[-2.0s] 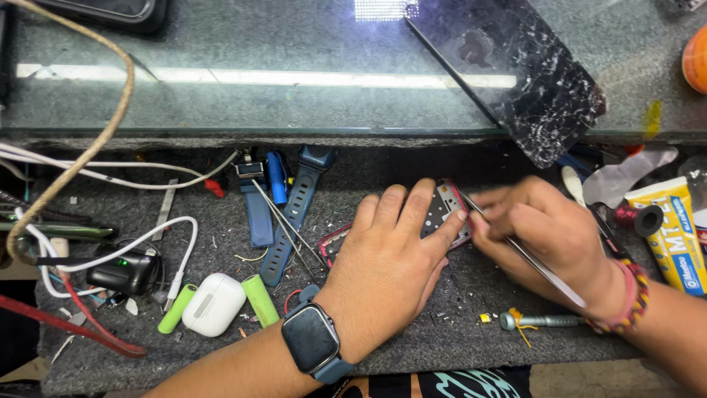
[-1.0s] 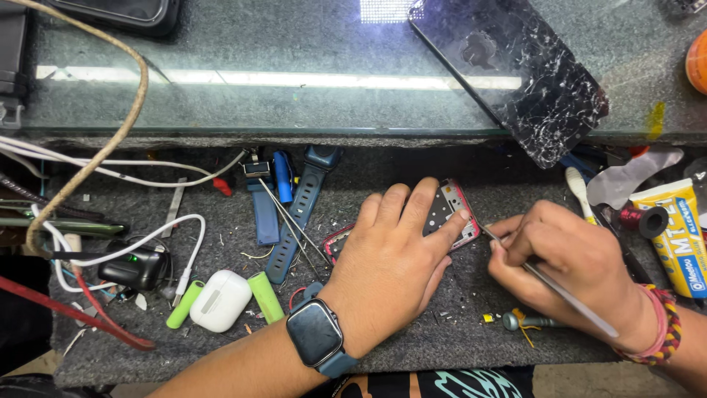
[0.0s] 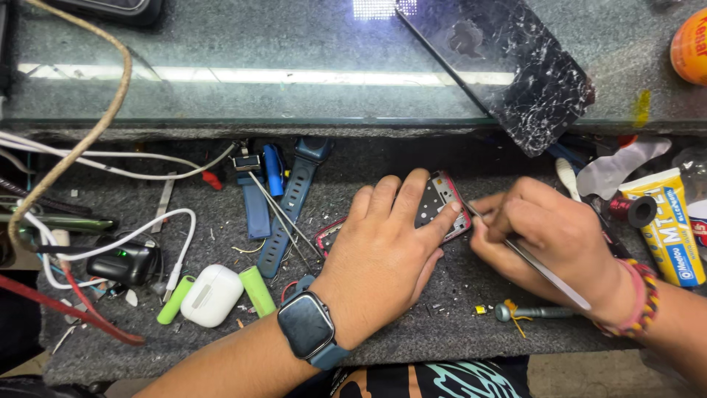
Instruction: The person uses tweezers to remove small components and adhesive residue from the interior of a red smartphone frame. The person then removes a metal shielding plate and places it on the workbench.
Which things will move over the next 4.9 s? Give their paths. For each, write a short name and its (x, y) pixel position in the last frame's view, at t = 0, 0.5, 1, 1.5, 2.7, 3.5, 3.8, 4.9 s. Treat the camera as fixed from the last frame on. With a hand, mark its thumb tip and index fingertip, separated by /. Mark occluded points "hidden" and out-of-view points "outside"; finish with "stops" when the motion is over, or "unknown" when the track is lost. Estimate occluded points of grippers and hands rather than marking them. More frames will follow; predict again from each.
red smartphone frame: (395, 222) (394, 223) (398, 224) (401, 226) (406, 240) stops
long silver tweezers: (526, 254) (519, 241) (507, 214) (531, 206) (529, 222) (508, 215) (529, 210) (533, 218)
left hand: (439, 255)/(458, 203) (437, 255)/(455, 199) (439, 257)/(457, 204) (429, 274)/(447, 190) (421, 300)/(417, 207) (415, 296)/(420, 206) stops
right hand: (474, 229)/(498, 236) (466, 217)/(494, 226) (459, 196)/(484, 198) (473, 192)/(496, 192) (471, 222)/(495, 217) (468, 226)/(476, 215) (474, 211)/(494, 212) (475, 215)/(495, 214)

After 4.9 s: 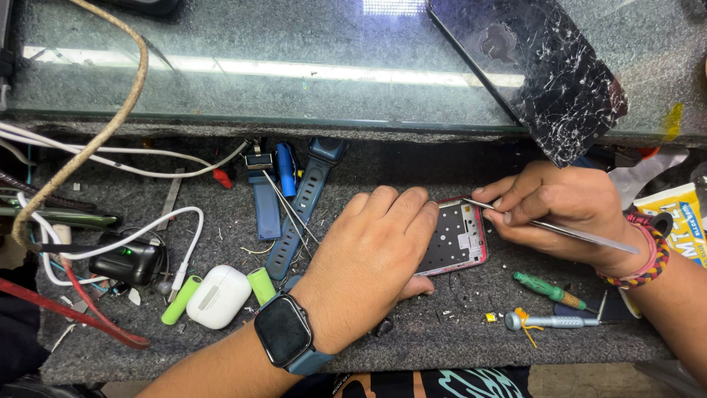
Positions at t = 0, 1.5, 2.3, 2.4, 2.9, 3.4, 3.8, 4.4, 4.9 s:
red smartphone frame: (418, 241) (420, 242) (418, 241) (418, 241) (418, 243) (430, 256) (437, 260) (421, 258) (408, 255)
long silver tweezers: (550, 226) (555, 223) (567, 231) (568, 231) (564, 232) (573, 247) (534, 256) (514, 259) (467, 256)
left hand: (426, 300)/(436, 209) (428, 299)/(441, 210) (427, 300)/(439, 211) (427, 301)/(439, 210) (428, 301)/(440, 213) (440, 304)/(476, 216) (386, 307)/(381, 222) (375, 298)/(366, 244) (375, 295)/(364, 243)
right hand: (490, 220)/(511, 220) (494, 226)/(506, 215) (503, 219)/(531, 220) (504, 219)/(528, 220) (501, 219)/(525, 221) (504, 230)/(532, 232) (477, 242)/(503, 245) (456, 243)/(478, 245) (422, 247)/(441, 248)

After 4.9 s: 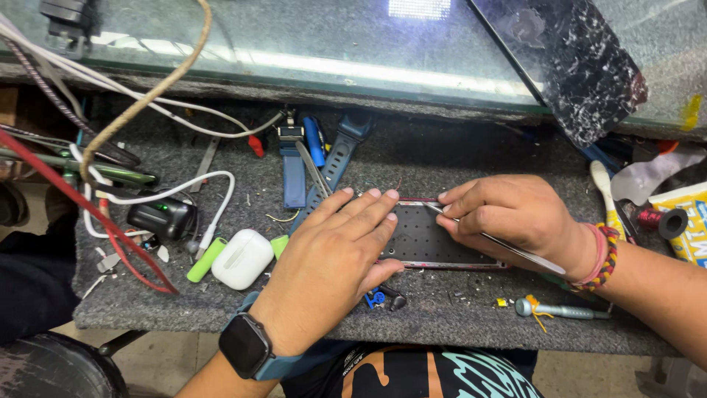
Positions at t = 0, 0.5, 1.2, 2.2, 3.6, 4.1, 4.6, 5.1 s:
red smartphone frame: (435, 233) (439, 234) (446, 235) (456, 223) (452, 223) (454, 222) (448, 225) (445, 226)
long silver tweezers: (494, 238) (496, 233) (524, 225) (502, 222) (487, 220) (490, 221) (474, 216) (469, 207)
left hand: (401, 270)/(392, 220) (401, 268)/(396, 219) (394, 277)/(402, 199) (405, 203)/(393, 191) (406, 202)/(395, 192) (405, 201)/(394, 191) (401, 201)/(392, 189) (399, 202)/(391, 192)
right hand: (449, 228)/(468, 229) (444, 221)/(467, 221) (470, 220)/(488, 217) (450, 215)/(470, 213) (437, 215)/(448, 210) (438, 211)/(458, 211) (431, 212)/(441, 209) (422, 213)/(433, 203)

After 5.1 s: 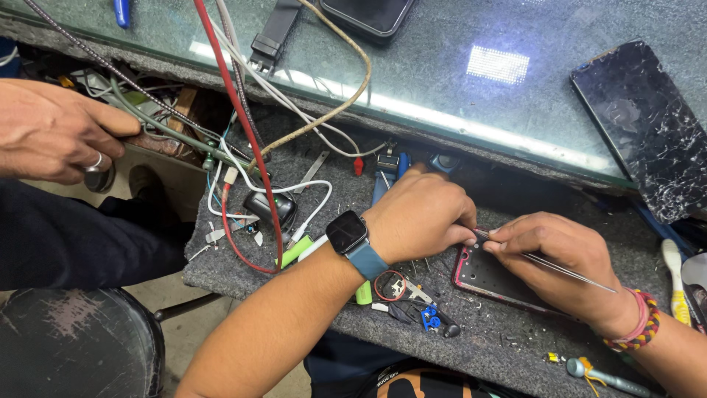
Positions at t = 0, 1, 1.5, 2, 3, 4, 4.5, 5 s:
right hand: (493, 258)/(507, 249) (495, 264)/(507, 255) (498, 261)/(507, 254) (495, 258)/(512, 253) (499, 278)/(502, 266) (496, 268)/(510, 262) stops

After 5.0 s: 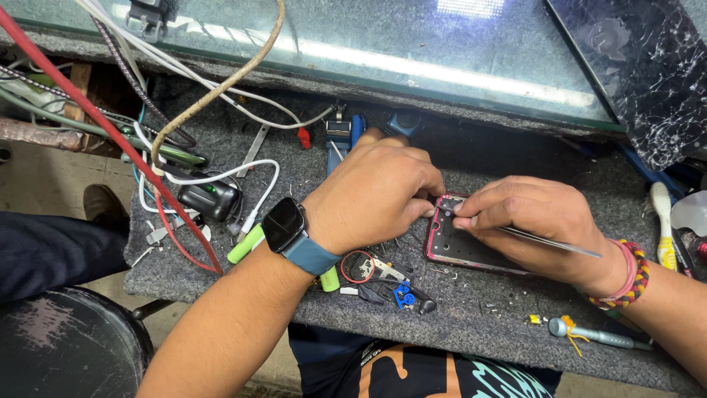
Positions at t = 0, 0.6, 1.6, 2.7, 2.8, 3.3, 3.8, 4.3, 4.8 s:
long silver tweezers: (520, 233) (525, 250) (517, 274) (558, 227) (558, 227) (544, 241) (525, 259) (515, 259) (513, 255)
left hand: (428, 209)/(435, 196) (429, 208)/(434, 197) (434, 216)/(453, 186) (431, 259)/(425, 260) (431, 257)/(427, 258) (419, 249)/(422, 248) (425, 249)/(442, 221) (427, 245)/(437, 222) (425, 241)/(433, 223)
right hand: (467, 234)/(478, 224) (463, 247)/(483, 240) (463, 281)/(469, 272) (488, 233)/(519, 233) (488, 234)/(518, 233) (475, 251)/(504, 246) (475, 273)/(489, 267) (474, 278)/(484, 269) (477, 271)/(480, 266)

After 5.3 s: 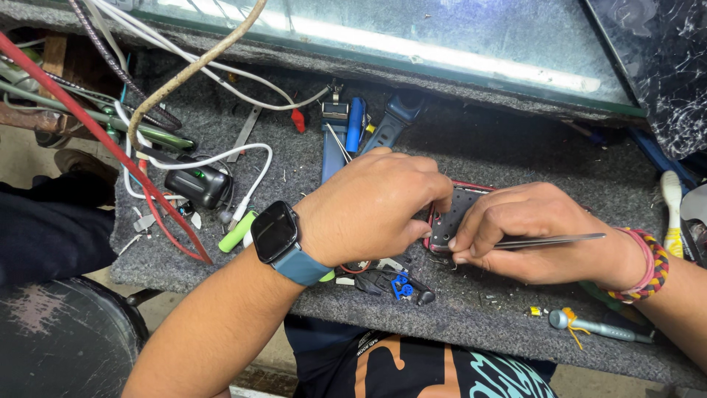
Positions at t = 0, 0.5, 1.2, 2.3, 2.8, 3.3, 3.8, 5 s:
long silver tweezers: (519, 243) (520, 245) (555, 245) (514, 248) (519, 244) (518, 248) (518, 231) (521, 240)
left hand: (424, 227)/(436, 210) (433, 215)/(439, 201) (430, 252)/(456, 170) (431, 254)/(450, 185) (429, 254)/(454, 184) (427, 255)/(454, 184) (427, 258)/(454, 184) (430, 258)/(442, 189)
right hand: (477, 263)/(491, 256) (472, 261)/(486, 253) (495, 255)/(517, 248) (466, 250)/(492, 249) (469, 240)/(496, 247) (466, 246)/(493, 248) (470, 230)/(495, 234) (471, 241)/(485, 239)

